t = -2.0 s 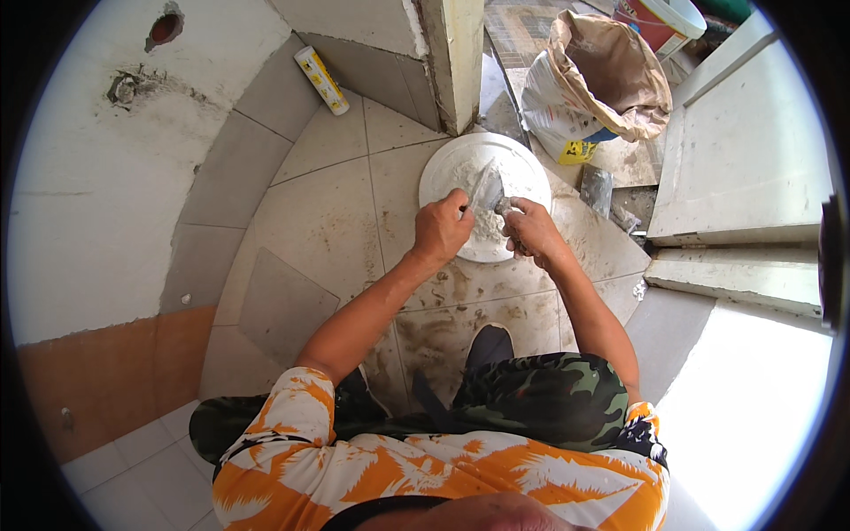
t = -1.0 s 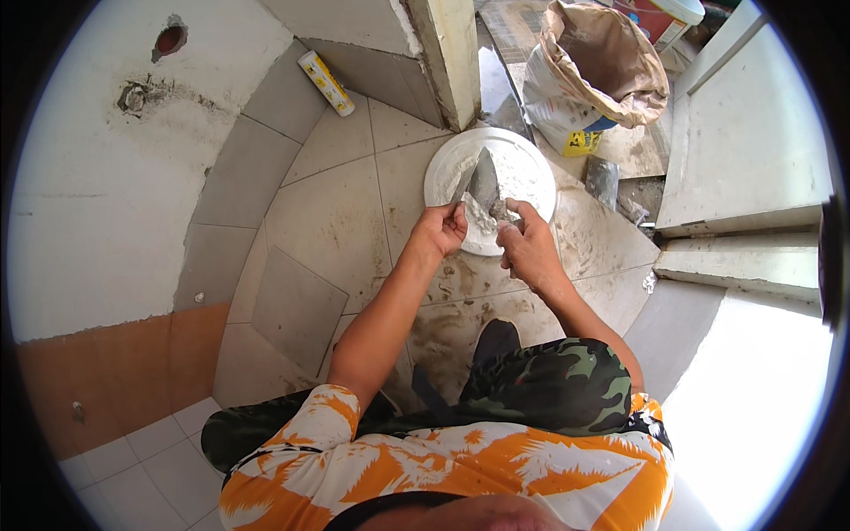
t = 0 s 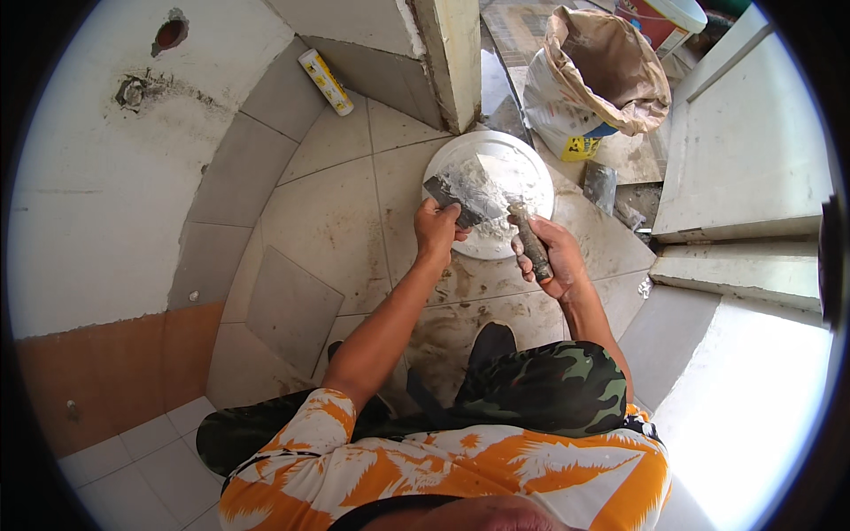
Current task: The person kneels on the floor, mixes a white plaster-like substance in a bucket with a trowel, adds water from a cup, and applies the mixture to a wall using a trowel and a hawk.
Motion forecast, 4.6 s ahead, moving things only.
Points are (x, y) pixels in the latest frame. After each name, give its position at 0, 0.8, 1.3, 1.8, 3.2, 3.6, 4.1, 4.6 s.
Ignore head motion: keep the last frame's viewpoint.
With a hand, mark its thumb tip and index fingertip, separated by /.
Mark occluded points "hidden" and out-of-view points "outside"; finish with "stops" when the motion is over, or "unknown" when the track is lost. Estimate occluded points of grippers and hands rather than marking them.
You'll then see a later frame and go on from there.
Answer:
putty knife with dark handle: (514, 212) (504, 216) (517, 208) (527, 206) (505, 222) (510, 234) (488, 253) (513, 221)
rectangular metal scraper plate: (464, 192) (464, 191) (468, 186) (477, 176) (455, 216) (452, 188) (446, 192) (462, 197)
left hand: (458, 204)/(456, 209) (456, 215)/(445, 222) (467, 213)/(462, 204) (472, 204)/(468, 197) (436, 224)/(436, 230) (446, 195)/(444, 201) (439, 194)/(439, 200) (440, 207)/(447, 209)
right hand: (532, 219)/(514, 223) (521, 217)/(506, 226) (535, 219)/(517, 226) (542, 221)/(525, 226) (515, 245)/(515, 230) (526, 245)/(510, 245) (520, 257)/(508, 255) (522, 241)/(519, 235)

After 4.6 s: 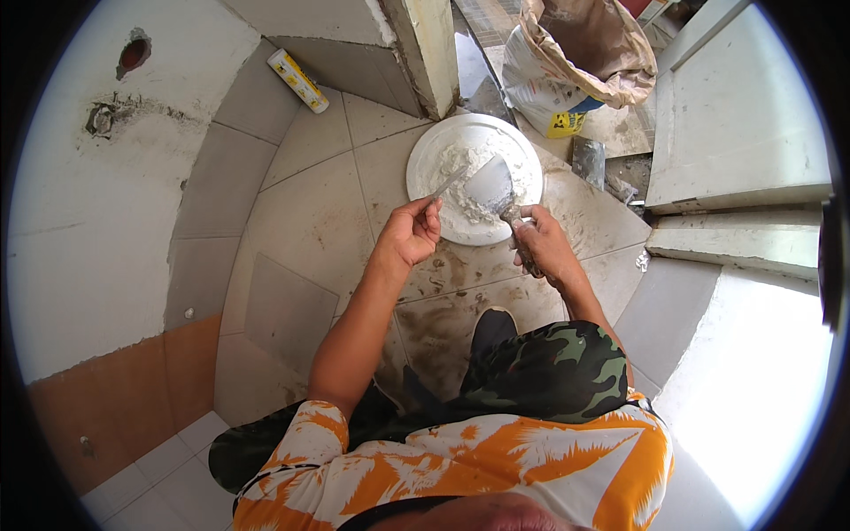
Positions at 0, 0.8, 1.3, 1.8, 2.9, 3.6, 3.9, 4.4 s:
putty knife with dark handle: (503, 203) (529, 166) (493, 122) (504, 128) (524, 155) (534, 170) (535, 180) (481, 165)
rectangular metal scraper plate: (449, 183) (370, 179) (262, 250) (261, 286) (242, 282) (245, 289) (245, 291) (233, 290)
left hand: (427, 195)/(434, 197) (362, 201)/(362, 196) (246, 294)/(251, 265) (240, 318)/(251, 295) (219, 320)/(232, 290) (219, 326)/(234, 296) (219, 328)/(234, 299) (212, 324)/(224, 299)
right hand: (514, 223)/(511, 218) (546, 183)/(550, 177) (505, 119)/(511, 122) (517, 120)/(521, 122) (536, 148)/(539, 143) (547, 170)/(553, 164) (545, 176)/(556, 179) (486, 150)/(492, 148)

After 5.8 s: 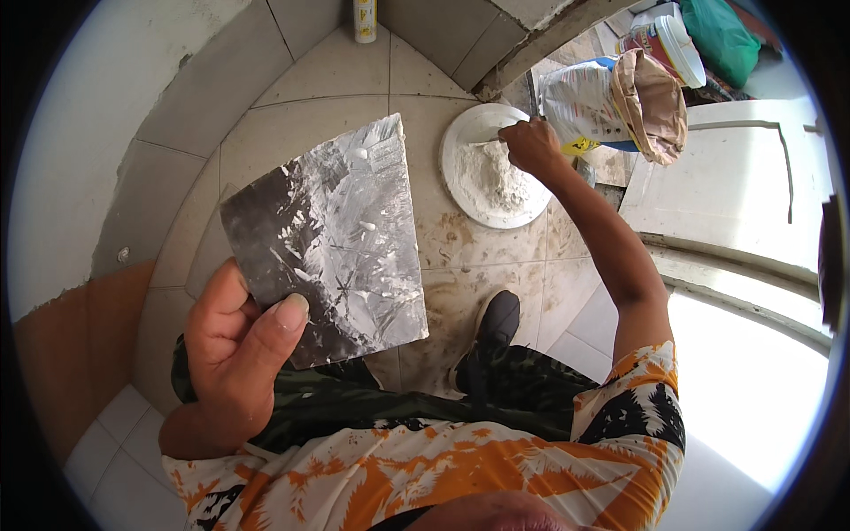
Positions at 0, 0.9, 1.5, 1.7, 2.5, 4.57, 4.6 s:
putty knife with dark handle: (495, 141) (505, 182) (486, 165) (508, 155) (517, 165) (507, 158) (510, 160)
rectangular metal scraper plate: (332, 243) (314, 250) (317, 249) (331, 242) (350, 235) stops
left hand: (289, 297)/(301, 262) (277, 306)/(289, 263) (278, 302)/(289, 264) (288, 296)/(298, 258) (304, 288)/(317, 251) stops
right hand: (514, 145)/(513, 143) (527, 184)/(523, 182) (509, 164)/(510, 165) (523, 159)/(526, 159) (533, 171)/(534, 169) (521, 162)/(527, 157) (524, 163)/(530, 159)

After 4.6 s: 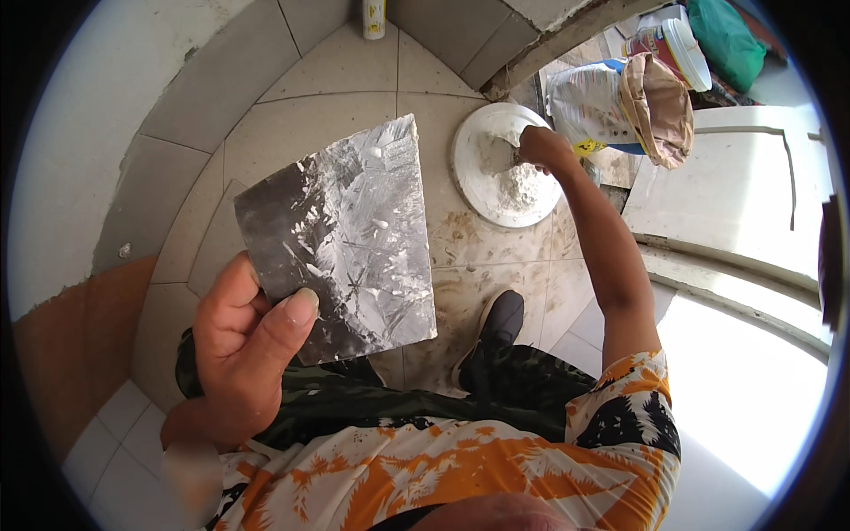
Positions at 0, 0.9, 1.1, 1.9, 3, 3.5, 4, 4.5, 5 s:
putty knife with dark handle: (510, 155) (500, 178) (506, 190) (530, 170) (522, 176) (545, 167) (540, 152) (552, 148) (536, 129)
left hand: (300, 292)/(313, 257) (305, 288)/(316, 248) (297, 292)/(310, 248) (294, 297)/(306, 238) (298, 295)/(309, 244) (295, 293)/(307, 251) (291, 296)/(304, 244) (299, 289)/(311, 241) (304, 294)/(315, 244)
right hand: (525, 159)/(531, 155) (519, 178)/(523, 179) (526, 190)/(529, 192) (545, 169)/(549, 170) (536, 172)/(538, 171) (555, 164)/(556, 163) (552, 146)/(554, 141) (564, 136)/(565, 134) (545, 125)/(544, 125)

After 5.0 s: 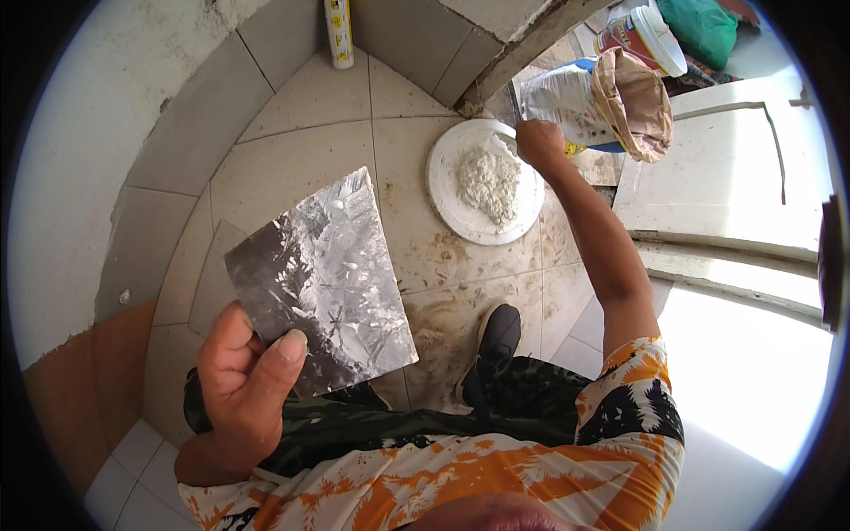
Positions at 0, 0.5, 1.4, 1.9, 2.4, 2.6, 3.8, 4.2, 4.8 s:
putty knife with dark handle: (515, 145) (492, 151) (496, 188) (491, 161) (488, 181) (482, 188) (500, 184) (528, 212) (517, 204)
rectangular metal scraper plate: (325, 283) (317, 290) (310, 298) (309, 296) (312, 298) (315, 294) (320, 285) (319, 289) (319, 297)
left hand: (289, 346)/(297, 297) (285, 343)/(290, 311) (279, 349)/(286, 312) (280, 348)/(286, 315) (279, 345)/(286, 311) (284, 347)/(292, 313) (284, 345)/(292, 297) (280, 351)/(289, 300) (287, 353)/(292, 317)
right hand: (524, 140)/(523, 140) (500, 152)/(501, 150) (517, 193)/(516, 190) (509, 162)/(506, 157) (506, 186)/(507, 183) (498, 194)/(503, 191) (512, 186)/(522, 184) (539, 207)/(544, 219) (526, 200)/(525, 209)

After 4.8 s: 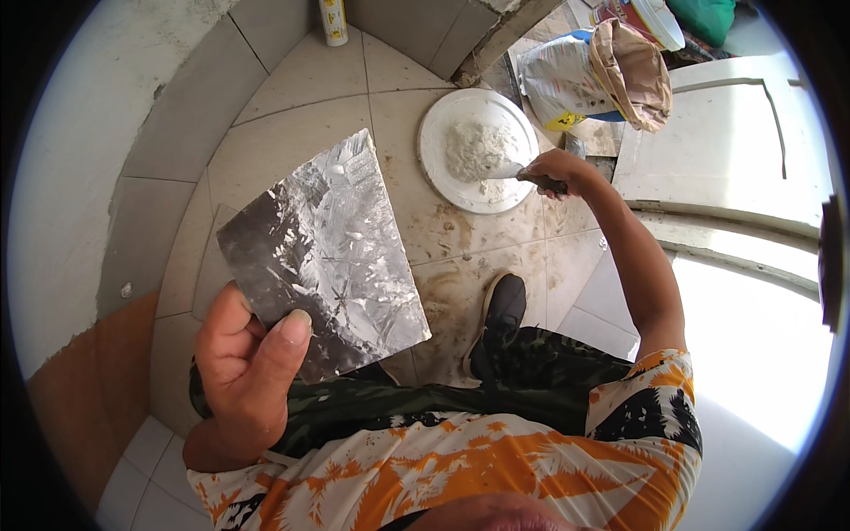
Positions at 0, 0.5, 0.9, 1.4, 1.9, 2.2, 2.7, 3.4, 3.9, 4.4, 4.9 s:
putty knife with dark handle: (521, 173) (536, 151) (522, 170) (521, 171) (508, 182) (495, 179) (505, 147) (496, 154) (476, 158) (497, 133) (490, 138)
rectangular metal scraper plate: (327, 258) (332, 259) (317, 264) (316, 277) (318, 274) (314, 272) (317, 268) (312, 252) (312, 256) (317, 260) (307, 269)
left hand: (294, 319)/(299, 280) (293, 327)/(300, 274) (283, 327)/(289, 285) (284, 340)/(289, 298) (287, 337)/(293, 295) (284, 337)/(290, 295) (283, 336)/(293, 278) (281, 318)/(287, 275) (284, 321)/(290, 271) (287, 325)/(294, 279) (279, 327)/(285, 288)
right hand: (529, 169)/(528, 178) (548, 149)/(551, 149) (530, 173)/(536, 169) (526, 170)/(529, 170) (516, 183)/(521, 179) (501, 172)/(503, 180) (514, 139)/(513, 149) (512, 168)/(505, 163) (504, 173)/(501, 171) (518, 154)/(506, 148) (512, 142)/(494, 136)

